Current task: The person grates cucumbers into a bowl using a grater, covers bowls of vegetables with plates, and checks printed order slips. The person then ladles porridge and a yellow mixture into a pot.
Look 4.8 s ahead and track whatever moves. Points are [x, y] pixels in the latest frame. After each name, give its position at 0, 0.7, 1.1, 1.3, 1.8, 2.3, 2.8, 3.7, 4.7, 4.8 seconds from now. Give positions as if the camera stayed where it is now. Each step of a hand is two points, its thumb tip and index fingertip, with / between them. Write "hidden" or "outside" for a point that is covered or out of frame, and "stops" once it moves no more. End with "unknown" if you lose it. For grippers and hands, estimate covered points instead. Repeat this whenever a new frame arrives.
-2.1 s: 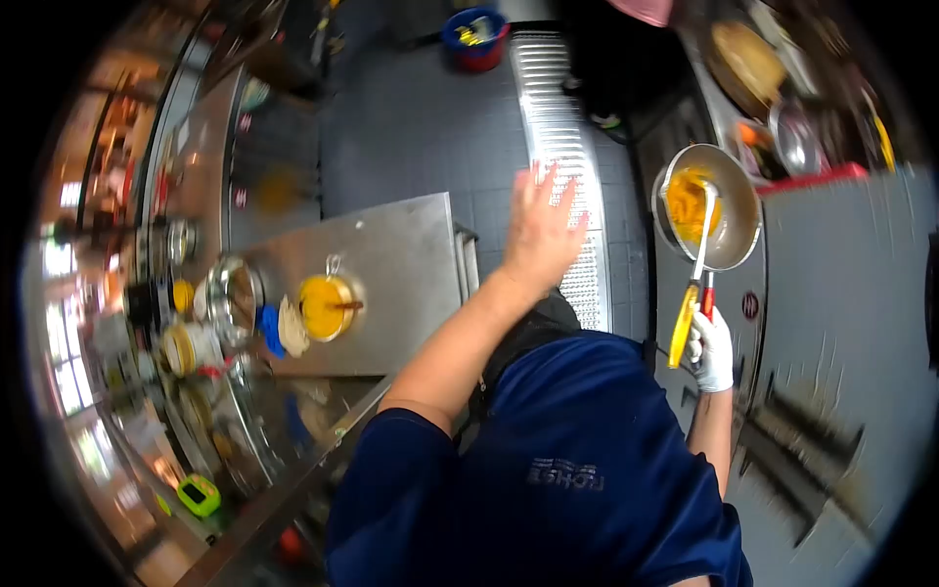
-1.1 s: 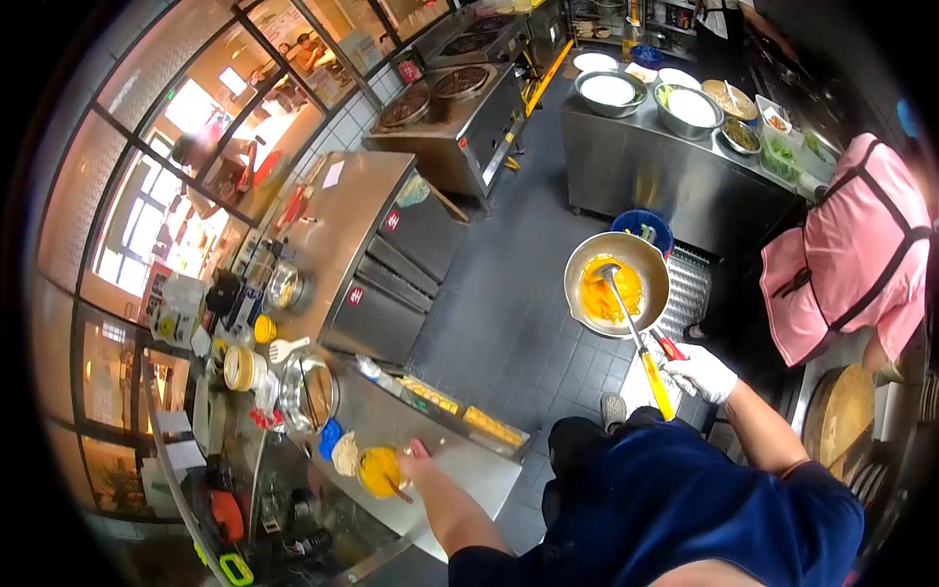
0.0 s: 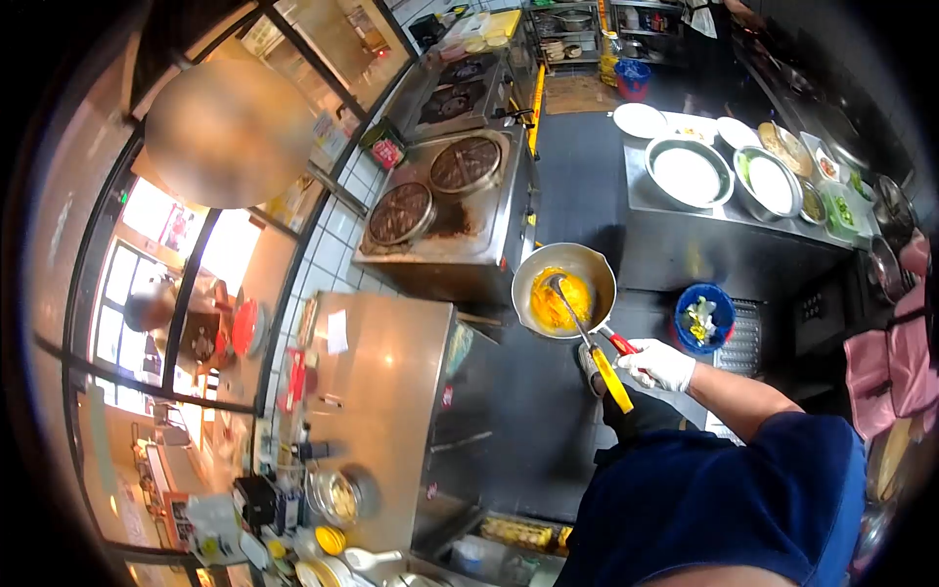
steel saucepan with red handle: [563, 291] [527, 109] [537, 59] [553, 47] [581, 20] [595, 12] [597, 14] [586, 36] [585, 27] [586, 26]
yellow-handled ladle: [588, 342] [534, 134] [540, 76] [555, 61] [580, 30] [591, 18] [592, 17] [584, 36] stops
left hand: [511, 535]/[492, 535] [447, 342]/[423, 344] [438, 130]/[426, 124] [486, 72]/[479, 65] [535, 53]/[533, 52] [547, 35]/[547, 34] [568, 17]/[566, 18] [558, 28]/[554, 29] [561, 16]/[560, 17] [561, 15]/[561, 16]
right hand: [623, 362]/[621, 364] [551, 142]/[554, 145] [550, 82]/[552, 84] [563, 66]/[566, 68] [586, 32]/[588, 35] [593, 19]/[594, 21] [595, 17]/[595, 18] [590, 34]/[590, 36] stops

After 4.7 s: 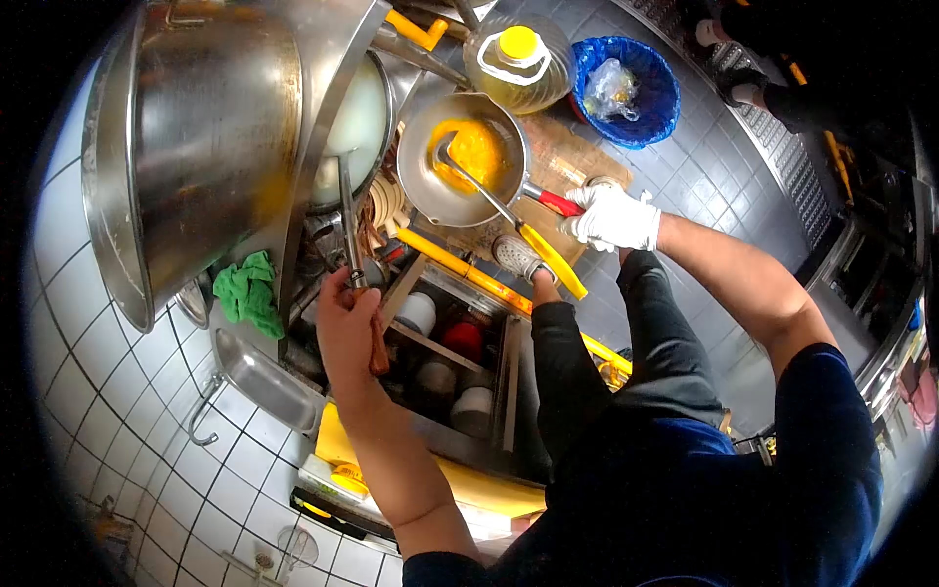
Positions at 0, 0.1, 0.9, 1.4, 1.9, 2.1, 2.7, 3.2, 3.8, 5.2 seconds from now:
steel saucepan with red handle: [462, 160] [458, 155] [460, 143] [482, 152] [484, 287] [392, 410] hidden hidden hidden hidden
yellow-handled ladle: [509, 216] [506, 212] [499, 202] [535, 212] [583, 336] [541, 419] [149, 555] [123, 430] [117, 226] [107, 206]
large steel ladle with wooden handle: [351, 242] [351, 244] [400, 257] [355, 220] [335, 231] stops
left hand: [373, 294]/[352, 272] [371, 298]/[352, 275] [432, 379]/[404, 346] [387, 310]/[359, 272] [502, 444]/[458, 421] [655, 541]/[658, 546] unknown
right hand: [561, 228]/[560, 224] [560, 225]/[562, 218] [549, 210]/[551, 204] [598, 228]/[594, 220] [689, 414]/[664, 375] [669, 523]/[654, 509] unknown

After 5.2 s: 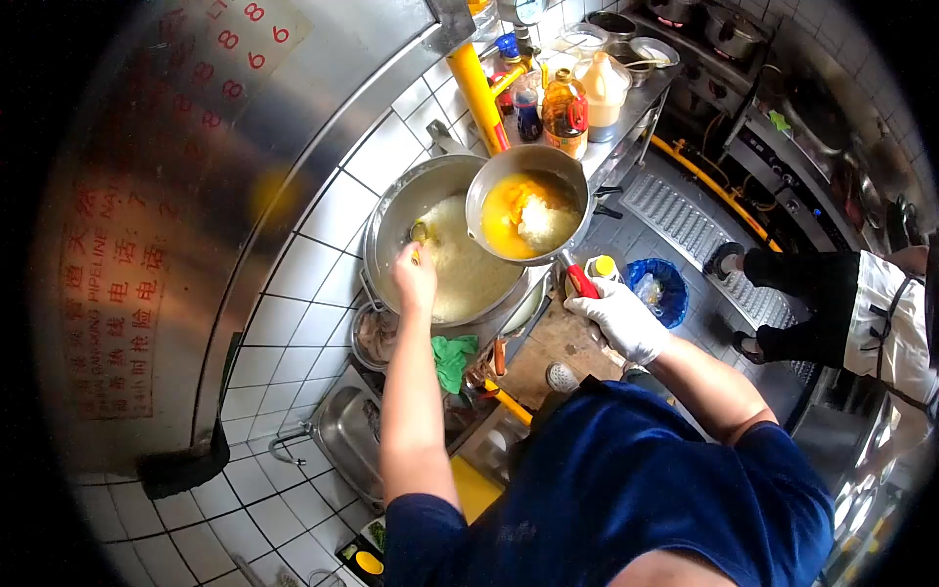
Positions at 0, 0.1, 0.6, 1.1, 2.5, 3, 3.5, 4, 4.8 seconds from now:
steel saucepan with red handle: [528, 204] [529, 202] [527, 202] [476, 246] outside stops
yellow-handled ladle: [418, 247] [412, 234] [381, 247] [519, 298] outside outside stops
glass teapot with brown handle: hidden hidden hidden hidden hidden hidden hidden [467, 372] [451, 384]
left hand: [421, 250]/[416, 244] [413, 230]/[412, 230] [348, 286]/[356, 272] [556, 359]/[541, 339] outside [666, 572]/[663, 570] [674, 552]/[669, 543] [602, 482]/[598, 480] [623, 461]/[620, 461]
right hand: [571, 303]/[580, 309] [570, 301]/[582, 310] [569, 302]/[579, 308] [577, 324]/[570, 321] outside [640, 485]/[654, 472] [683, 417]/[684, 407] [595, 391]/[585, 391] [458, 364]/[458, 365]

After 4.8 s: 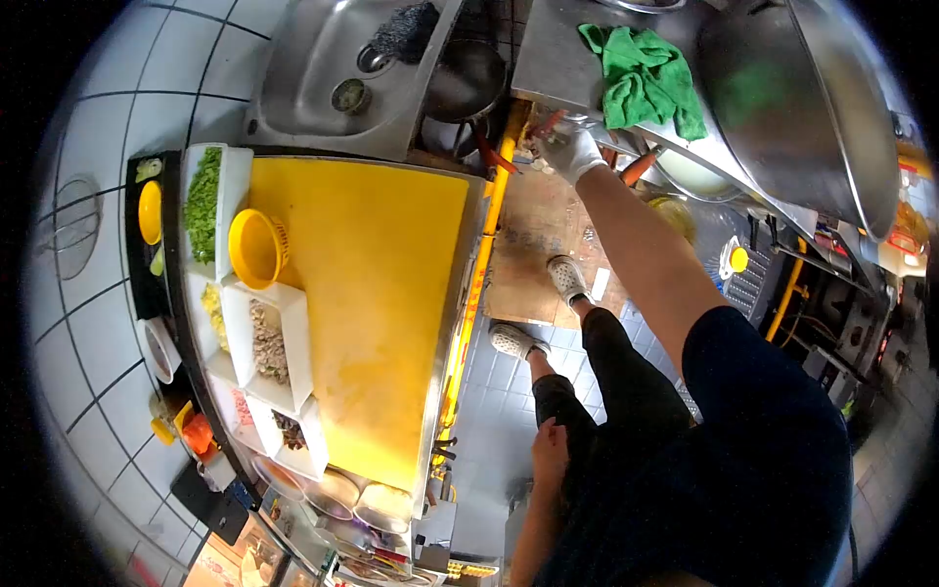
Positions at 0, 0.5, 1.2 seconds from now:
glass teapot with brown handle: [552, 129] [579, 147] [434, 546]
left hand: [561, 427]/[553, 418] [548, 442]/[543, 433] [478, 547]/[467, 535]
right hand: [555, 122]/[551, 121] [579, 154]/[575, 152] [533, 484]/[529, 478]

